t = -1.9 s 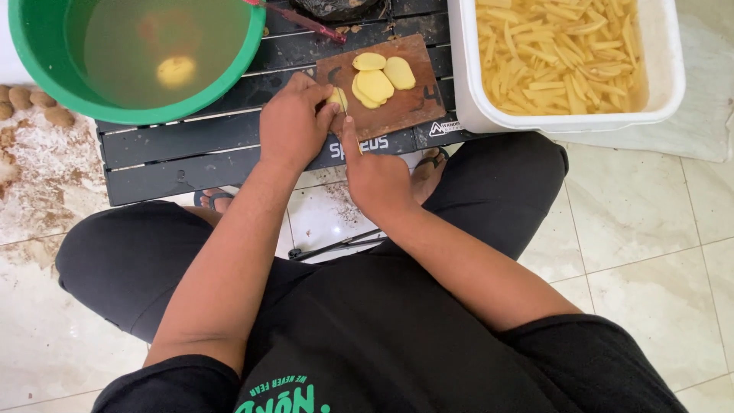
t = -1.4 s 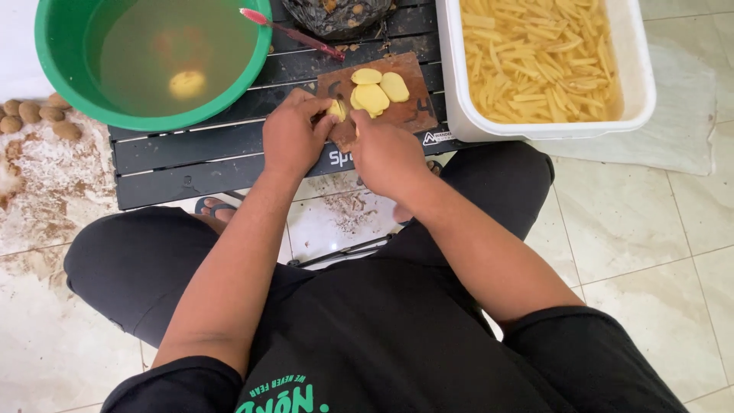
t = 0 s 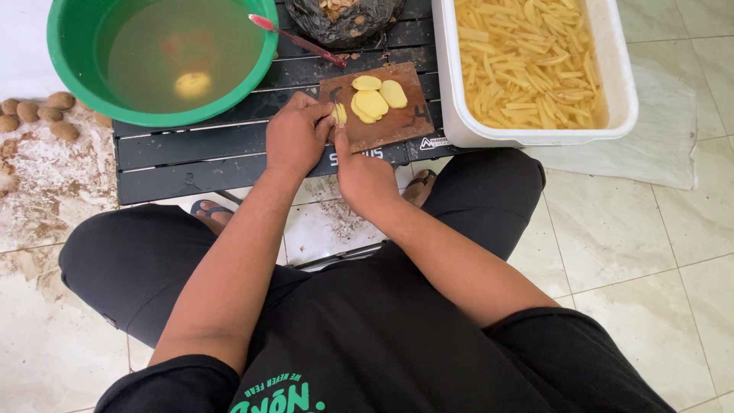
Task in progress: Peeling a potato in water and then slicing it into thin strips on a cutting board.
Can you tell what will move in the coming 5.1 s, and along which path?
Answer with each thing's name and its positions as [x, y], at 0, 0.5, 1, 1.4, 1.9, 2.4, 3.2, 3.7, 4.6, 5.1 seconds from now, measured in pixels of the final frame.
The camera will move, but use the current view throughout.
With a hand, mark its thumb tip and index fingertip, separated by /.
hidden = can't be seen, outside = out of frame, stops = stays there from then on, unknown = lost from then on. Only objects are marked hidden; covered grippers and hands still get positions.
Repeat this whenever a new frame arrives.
small knife with orange handle: [338, 122] [341, 116] [338, 109] [335, 103] [337, 120] [337, 121] [336, 115] [336, 111] [355, 132] [398, 117]
right hand: [346, 168]/[344, 130] [350, 155]/[351, 122] [365, 107]/[362, 111] [347, 135]/[356, 134] [346, 160]/[345, 126] [347, 169]/[345, 128] [345, 116]/[351, 122] [340, 146]/[347, 136] [353, 158]/[352, 119] [402, 148]/[403, 111]

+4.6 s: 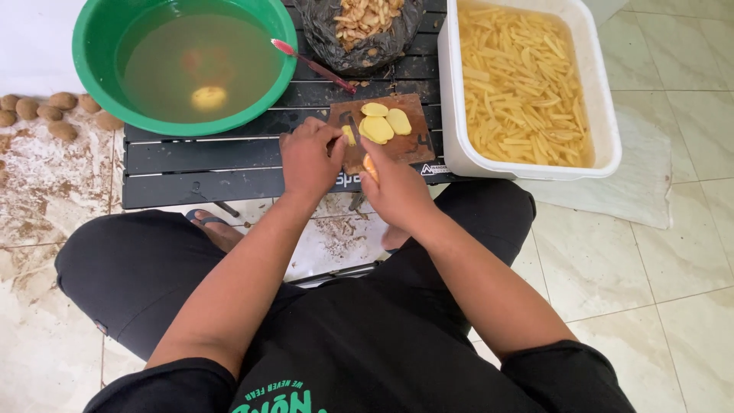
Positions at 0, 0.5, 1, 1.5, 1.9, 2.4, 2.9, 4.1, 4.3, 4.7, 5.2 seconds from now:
small knife with orange handle: [364, 153] [404, 142] [406, 139] [351, 164] [360, 149] [352, 138] [350, 155] [341, 140] [342, 144] [351, 163] [340, 135]
peeled potato piece: [347, 135] [349, 124] stops
oval potato slice: [374, 109] [374, 109] [380, 108] [319, 112] [335, 138] stops
left hand: [342, 136]/[340, 134] [352, 132]/[343, 118] [362, 111]/[365, 110] [312, 119]/[311, 116] [340, 151]/[333, 134] [340, 147]/[336, 131] [338, 145]/[335, 128] [333, 145]/[332, 132] stops
right hand: [360, 177]/[361, 140] [406, 171]/[409, 137] [407, 168]/[411, 134] [361, 187]/[350, 160] [365, 174]/[362, 146] [357, 156]/[356, 145] [361, 199]/[356, 161] [346, 166]/[347, 138] [349, 186]/[350, 149] [362, 202]/[359, 169] [345, 157]/[344, 133]

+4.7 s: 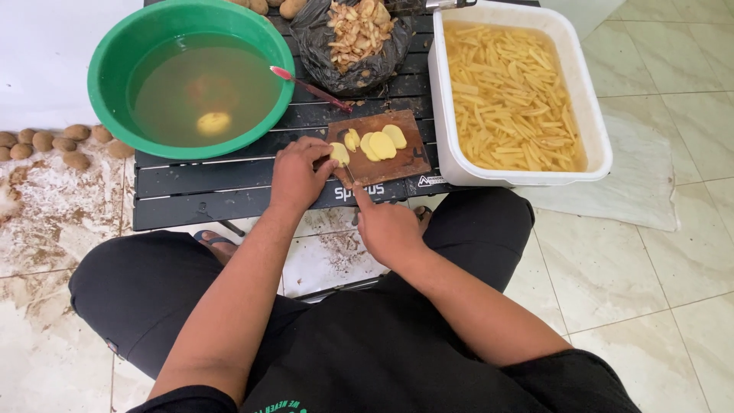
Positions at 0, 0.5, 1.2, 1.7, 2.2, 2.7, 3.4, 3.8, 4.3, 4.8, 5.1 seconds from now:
small knife with orange handle: [351, 179] [340, 153] [344, 177] [353, 166] [332, 152] [339, 174] [416, 153] [413, 157] [411, 158] [344, 174] [349, 171]
oval potato slice: [339, 154] [335, 155] [338, 153] [335, 155] [332, 155] [337, 155] hidden hidden hidden [352, 142] [352, 142]
oval potato slice: [382, 145] [382, 145] [382, 145] [382, 145] [382, 145] [382, 145] [382, 145] [376, 139] [349, 151] [321, 162] [321, 159]
left hand: [334, 161]/[331, 150] [331, 162]/[331, 151] [331, 161]/[331, 150] [332, 162]/[330, 153] [330, 162]/[330, 154] [330, 161]/[331, 152] [384, 161]/[382, 132] [372, 168]/[373, 143] [385, 163]/[381, 131] [319, 172]/[314, 150] [327, 176]/[315, 148]
right hand: [363, 216]/[359, 184] [345, 173]/[343, 151] [357, 221]/[351, 186] [355, 193]/[356, 175] [338, 174]/[336, 151] [354, 217]/[348, 182] [416, 181]/[423, 151] [412, 185]/[419, 154] [412, 185]/[417, 155] [357, 199]/[344, 173] [359, 196]/[350, 172]

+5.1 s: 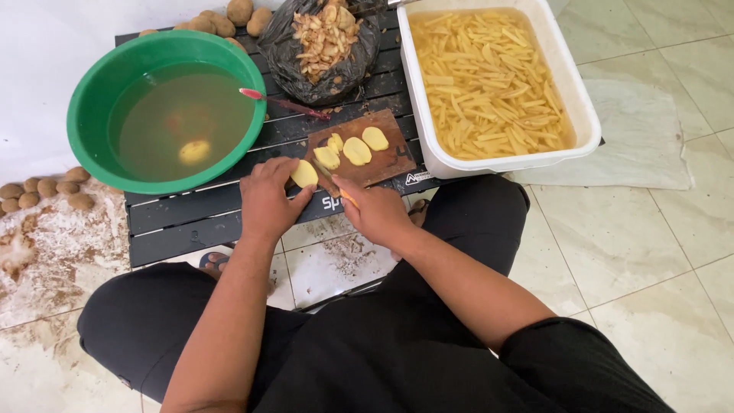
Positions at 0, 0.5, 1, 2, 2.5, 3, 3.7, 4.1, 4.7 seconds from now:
small knife with orange handle: [333, 181] [339, 166] [325, 162] [325, 160] [318, 159] [330, 181] [319, 167] [317, 164] [335, 183]
oval potato slice: [304, 173] [322, 165] stops
left hand: [312, 189]/[296, 163] [322, 176]/[316, 156] [323, 177]/[316, 156] [321, 178]/[313, 159] stops
right hand: [346, 205]/[335, 181] [348, 191]/[338, 167] [334, 182]/[332, 176] [335, 184]/[330, 163] [330, 196]/[326, 168] [348, 220]/[343, 191] [327, 187]/[324, 165] [328, 194]/[325, 167] [346, 213]/[344, 183]

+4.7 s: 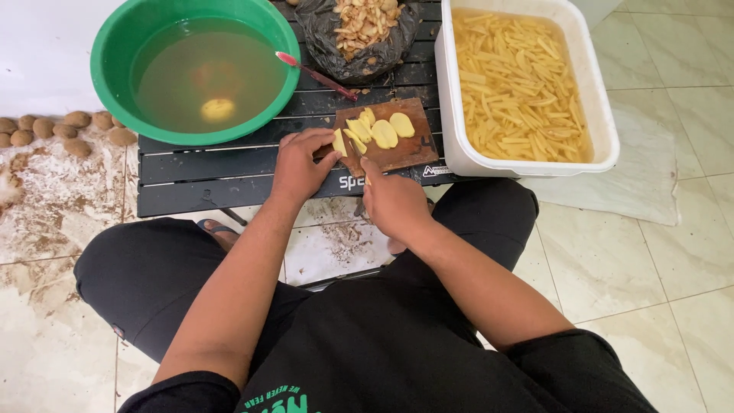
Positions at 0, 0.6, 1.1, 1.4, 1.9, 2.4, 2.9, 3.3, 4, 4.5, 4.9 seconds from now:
small knife with orange handle: [359, 161] [340, 137] [348, 160] [358, 164] [343, 147] [338, 145] [360, 170] [426, 140] [427, 141] [372, 150] [377, 154]
oval potato slice: [384, 133] [384, 133] [384, 133] [384, 133] [384, 133] [384, 133] [384, 133] [384, 133] [393, 112] [337, 141] [343, 139]
left hand: [338, 154]/[335, 137] [335, 152]/[334, 138] [336, 150]/[334, 137] [337, 151]/[334, 138] [336, 150]/[334, 141] [332, 149]/[332, 141] [335, 147]/[335, 138] [373, 142]/[372, 117] [401, 120]/[408, 104] [344, 139]/[345, 117] [348, 155]/[338, 128]
right hand: [366, 192]/[367, 162] [343, 169]/[343, 144] [358, 198]/[353, 166] [369, 197]/[366, 168] [352, 180]/[348, 155] [348, 184]/[342, 159] [372, 203]/[362, 169] [427, 170]/[433, 137] [426, 169]/[432, 141] [384, 173]/[376, 151] [392, 182]/[385, 157]

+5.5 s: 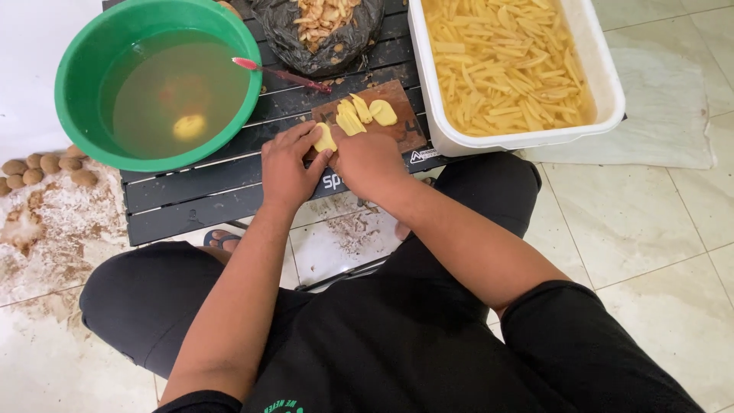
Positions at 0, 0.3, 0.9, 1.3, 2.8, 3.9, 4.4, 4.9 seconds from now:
small knife with orange handle: [331, 126] [336, 140] [350, 150] [329, 130] [320, 127] [324, 137] [326, 157] [343, 155]
right hand: [338, 156]/[336, 138] [351, 175]/[340, 143] [362, 188]/[358, 155] [336, 160]/[338, 152] [329, 156]/[331, 150] [332, 171]/[331, 147] [346, 202]/[334, 169] [354, 193]/[352, 163]

